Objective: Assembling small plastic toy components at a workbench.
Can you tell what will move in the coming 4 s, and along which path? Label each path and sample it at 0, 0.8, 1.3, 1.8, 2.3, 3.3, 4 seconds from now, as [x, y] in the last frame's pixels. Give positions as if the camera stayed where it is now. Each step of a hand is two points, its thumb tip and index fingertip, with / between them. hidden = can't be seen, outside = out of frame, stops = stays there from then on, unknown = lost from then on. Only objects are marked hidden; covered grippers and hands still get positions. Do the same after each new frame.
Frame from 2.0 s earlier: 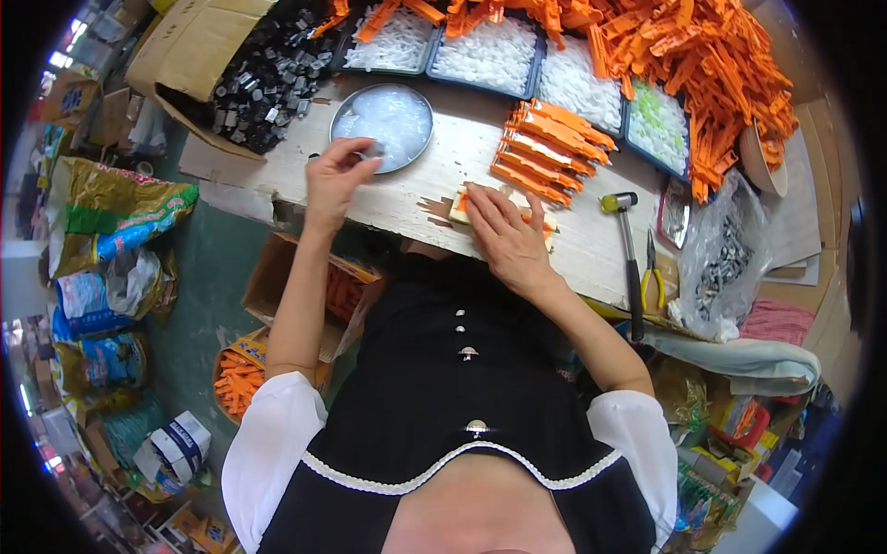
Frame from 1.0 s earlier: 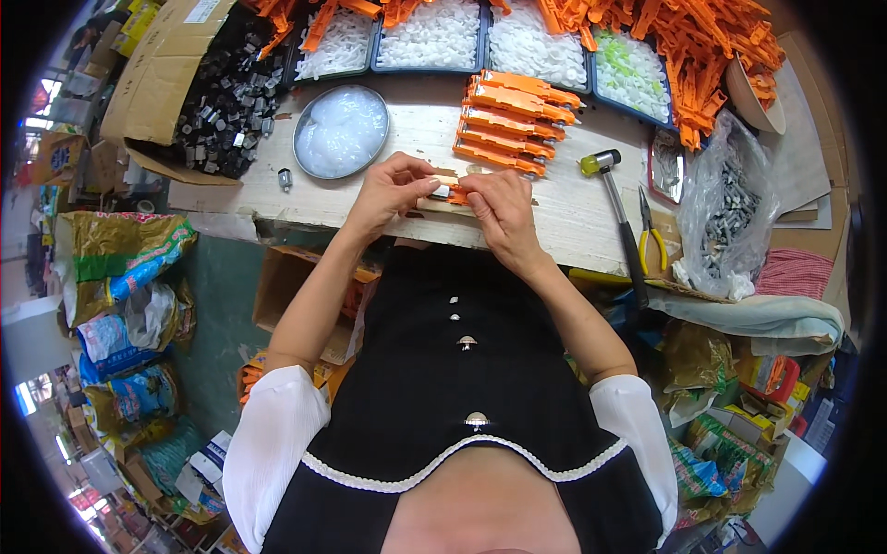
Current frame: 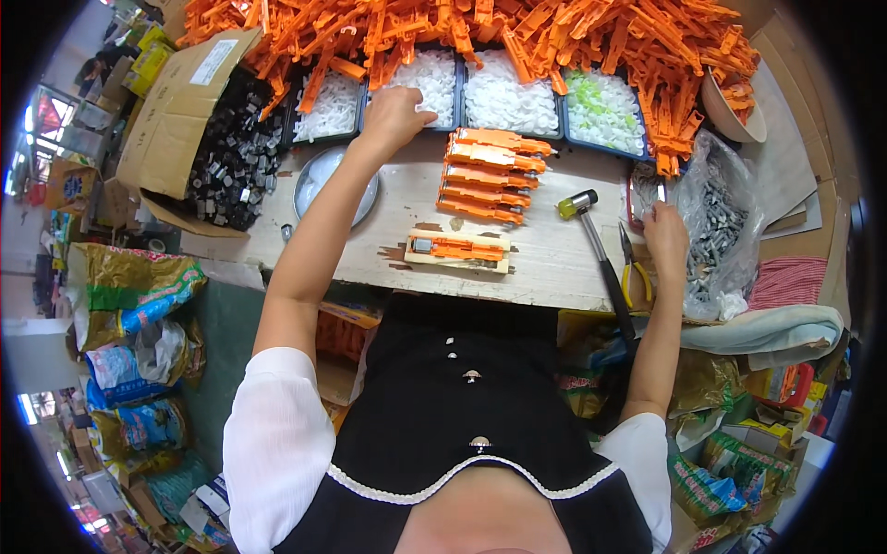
small white plastic piece: hidden hidden [463, 208] [470, 255] [467, 256] [452, 238] hidden
left hand: [430, 117]/[415, 105] [427, 85]/[427, 88] [457, 211]/[468, 197] [470, 260]/[475, 230] [467, 260]/[468, 227] [451, 244]/[456, 231] [437, 240]/[435, 227]
right hand: [652, 214]/[656, 211] [657, 211]/[657, 205] [614, 207]/[611, 205] [481, 246]/[482, 246] [472, 245]/[474, 245] [460, 242]/[462, 236] [453, 241]/[449, 234]

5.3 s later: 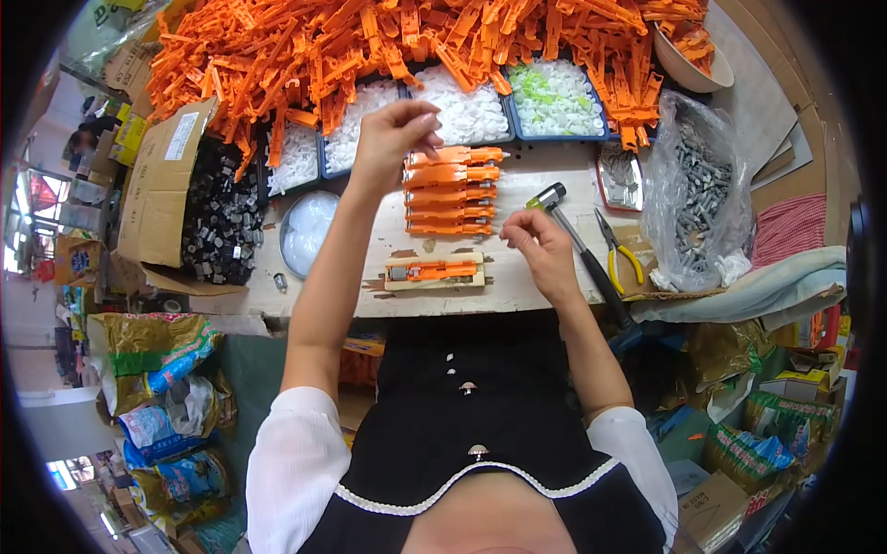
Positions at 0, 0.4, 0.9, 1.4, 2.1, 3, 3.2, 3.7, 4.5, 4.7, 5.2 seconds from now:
small white plastic piece: [434, 123] [441, 248] [434, 270] [433, 270] [425, 262] hidden hidden hidden hidden hidden hidden
small white plastic piece: hidden hidden hidden hidden hidden hidden hidden hidden [534, 107] [476, 169] [425, 243]
tiny metal spring: [504, 235] [457, 244] [441, 263] hidden hidden hidden hidden hidden hidden hidden hidden
left hand: [433, 119]/[437, 114] [431, 245]/[438, 234] [426, 271]/[438, 261] [424, 273]/[435, 264] [414, 261]/[421, 256] [427, 275]/[423, 258] [426, 273]/[422, 260] [557, 124]/[555, 111] [531, 108]/[532, 104] [471, 168]/[476, 161] [416, 242]/[421, 234]
right hand: [507, 230]/[506, 229] [466, 230]/[466, 232] [441, 249]/[445, 252] [435, 249]/[439, 254] [432, 266]/[433, 261] [450, 266]/[446, 259] [497, 239]/[495, 234] [616, 190]/[625, 182] [610, 171]/[609, 169] [622, 178]/[622, 173] [630, 186]/[626, 177]

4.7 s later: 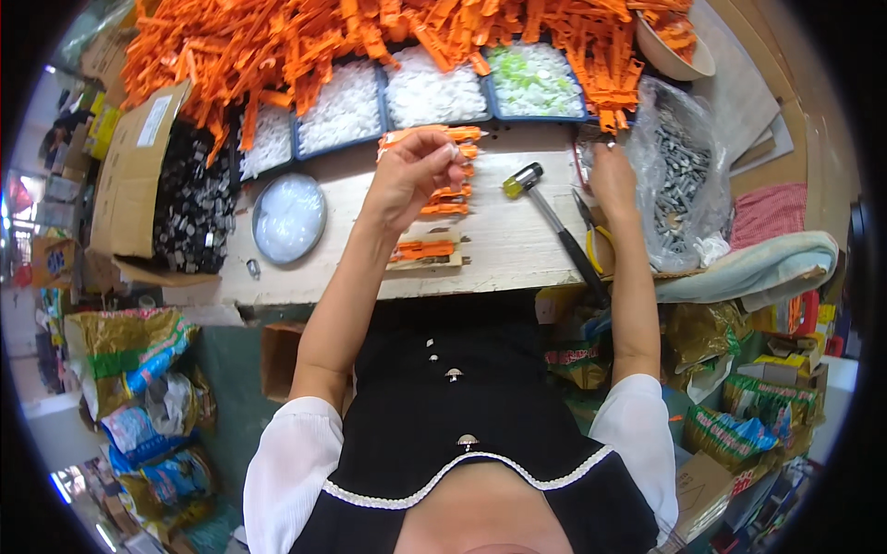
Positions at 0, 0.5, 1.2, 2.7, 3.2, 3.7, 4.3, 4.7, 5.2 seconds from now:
small white plastic piece: [453, 150] [401, 225] [395, 248] [397, 246] [405, 246] hidden hidden hidden hidden
left hand: [448, 149]/[453, 142] [392, 225]/[397, 216] [386, 254]/[390, 243] [391, 253]/[391, 243] [399, 257]/[395, 252] [407, 255]/[404, 249] [413, 253]/[410, 248] [414, 257]/[413, 249] [259, 160]/[247, 161]
right hand: [599, 162]/[599, 158] [607, 170]/[603, 162] [423, 231]/[420, 227] [410, 256]/[408, 249] [422, 250]/[424, 247] [423, 249]/[419, 244] [584, 183]/[582, 177] [676, 207]/[682, 194] [667, 209]/[671, 197]

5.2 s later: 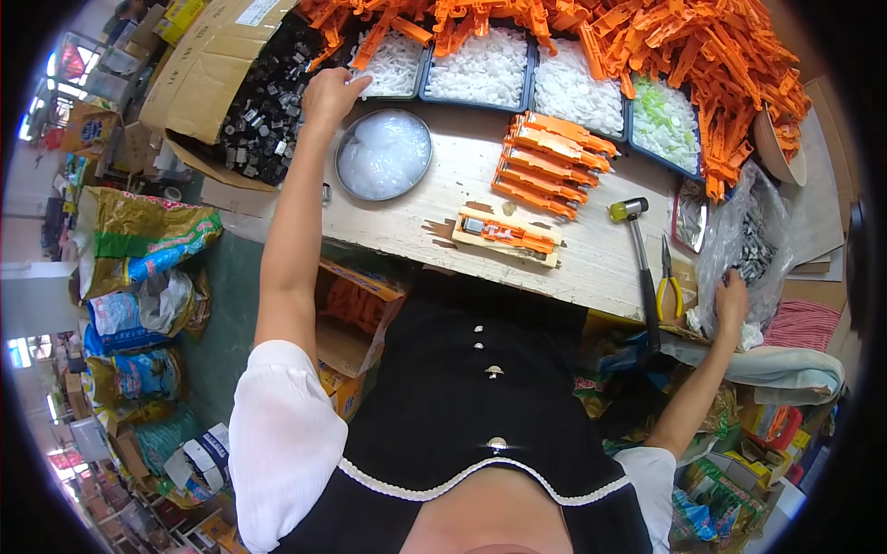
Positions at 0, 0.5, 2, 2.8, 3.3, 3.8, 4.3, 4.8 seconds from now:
small white plastic piece: hidden [357, 60] [451, 200] [516, 211] [527, 230] [513, 232] hidden hidden
slim gray metal piece: hidden hidden [551, 229] [541, 221] [542, 235] [535, 243] [528, 241] [527, 240]
left hand: [366, 83]/[351, 80] [358, 60]/[358, 56] [446, 203]/[451, 193] [505, 218]/[508, 208] [519, 236]/[525, 229] [500, 243]/[500, 225] [502, 240]/[502, 223] [503, 239]/[501, 231]
right hand: [722, 284]/[728, 275] [729, 280]/[733, 278] [562, 241]/[568, 230] [543, 235]/[555, 225] [548, 251]/[550, 231] [547, 252]/[549, 237] [539, 246]/[540, 233] [540, 245]/[540, 232]

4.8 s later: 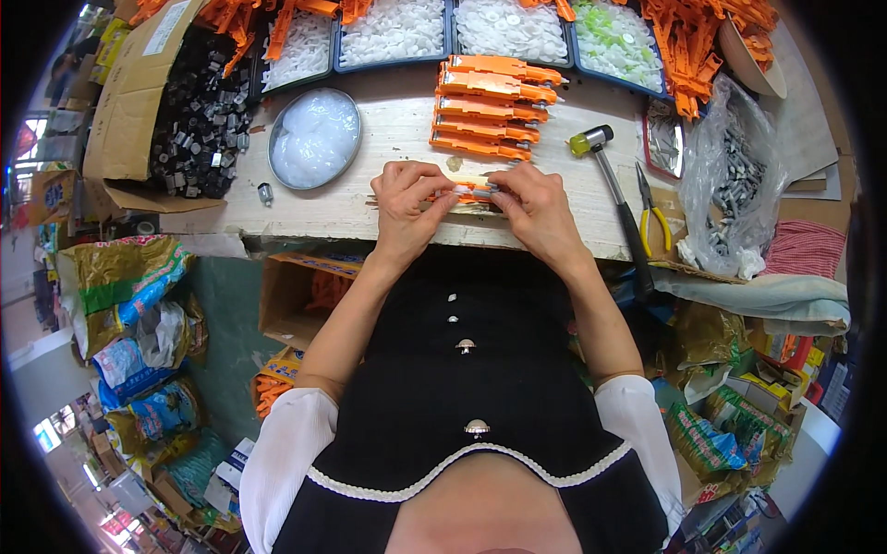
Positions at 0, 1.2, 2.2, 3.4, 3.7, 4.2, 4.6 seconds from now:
small mallet with yellow and black head: [621, 204] [621, 204] [621, 204] [617, 204] [620, 206] [575, 230] [574, 240]
orange plastic cover half: hidden hidden [512, 150] [470, 190] stops
left hand: [455, 198]/[451, 190] [450, 199]/[448, 196] [464, 189]/[467, 153] [409, 199]/[442, 183] [407, 204]/[455, 190] [409, 204]/[461, 191] [415, 207]/[457, 195]
right hand: [496, 197]/[494, 182] [614, 97]/[606, 86] [498, 173]/[495, 136] [605, 178]/[610, 164] [604, 171]/[608, 159] [524, 208]/[527, 190] [514, 213]/[521, 203]

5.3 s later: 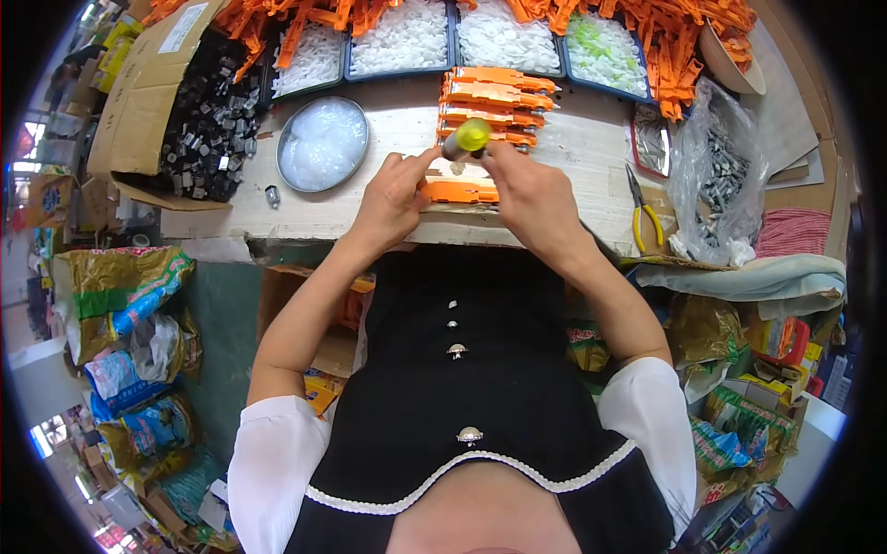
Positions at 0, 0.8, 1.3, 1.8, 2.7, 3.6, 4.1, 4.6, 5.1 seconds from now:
small mallet with yellow and black head: [543, 199] [510, 193] [630, 227] [607, 208] stops
orange plastic cover half: [460, 191] [451, 189] [476, 187] [505, 84] [505, 76] stops
orange plastic housing half: hidden [303, 74] [303, 74] [303, 74] [481, 143] [476, 194] [449, 191] [461, 193] [466, 193]
small silver and black block: [272, 195] [272, 195] [272, 195] [272, 195] [272, 195] [265, 188] [380, 193] [425, 192] [426, 190]
left hand: [421, 198]/[440, 151] [478, 246]/[486, 227] [449, 196]/[472, 181] [490, 84]/[503, 66] [476, 147]/[483, 123] [274, 191]/[261, 183] [373, 183]/[381, 175] [418, 186]/[421, 182] [421, 182]/[419, 182]
right hand: [481, 176]/[489, 172] [450, 185]/[462, 178] [604, 187]/[607, 176] [610, 177]/[609, 158] [528, 151]/[528, 118] [414, 224]/[418, 176] [481, 186]/[485, 172] [487, 195]/[487, 184] [506, 179]/[507, 169]

